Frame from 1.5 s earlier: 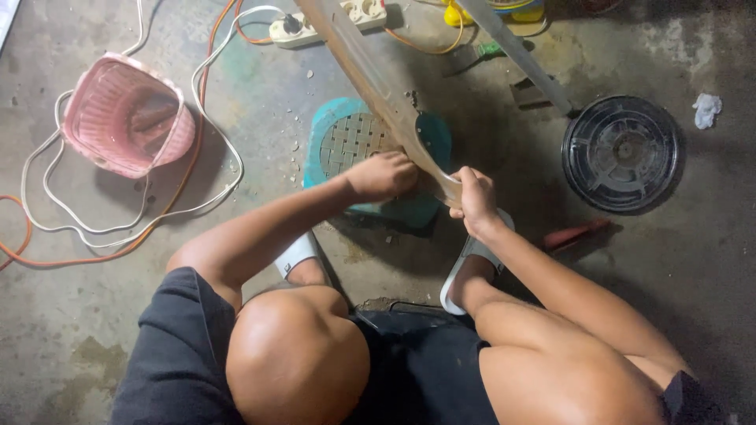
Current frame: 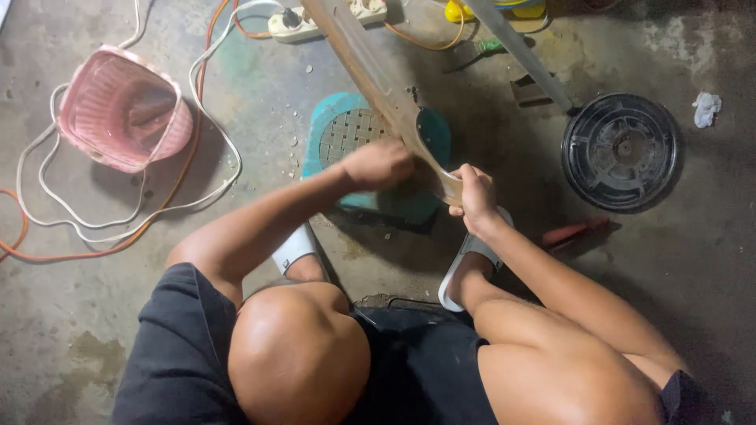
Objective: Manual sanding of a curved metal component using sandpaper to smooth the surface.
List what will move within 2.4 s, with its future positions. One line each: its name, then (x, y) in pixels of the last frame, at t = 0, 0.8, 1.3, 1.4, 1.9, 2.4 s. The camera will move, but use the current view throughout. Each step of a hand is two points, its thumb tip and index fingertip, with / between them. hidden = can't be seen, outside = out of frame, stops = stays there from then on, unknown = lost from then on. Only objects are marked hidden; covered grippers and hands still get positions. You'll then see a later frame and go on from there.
small piece of brown sandpaper: (409, 155) (410, 149) (395, 132) (402, 143) (404, 158) (411, 148)
left hand: (406, 171)/(406, 167) (399, 160)/(400, 153) (390, 154)/(393, 145) (393, 163)/(397, 151) (404, 178)/(408, 169) (407, 156)/(406, 158)

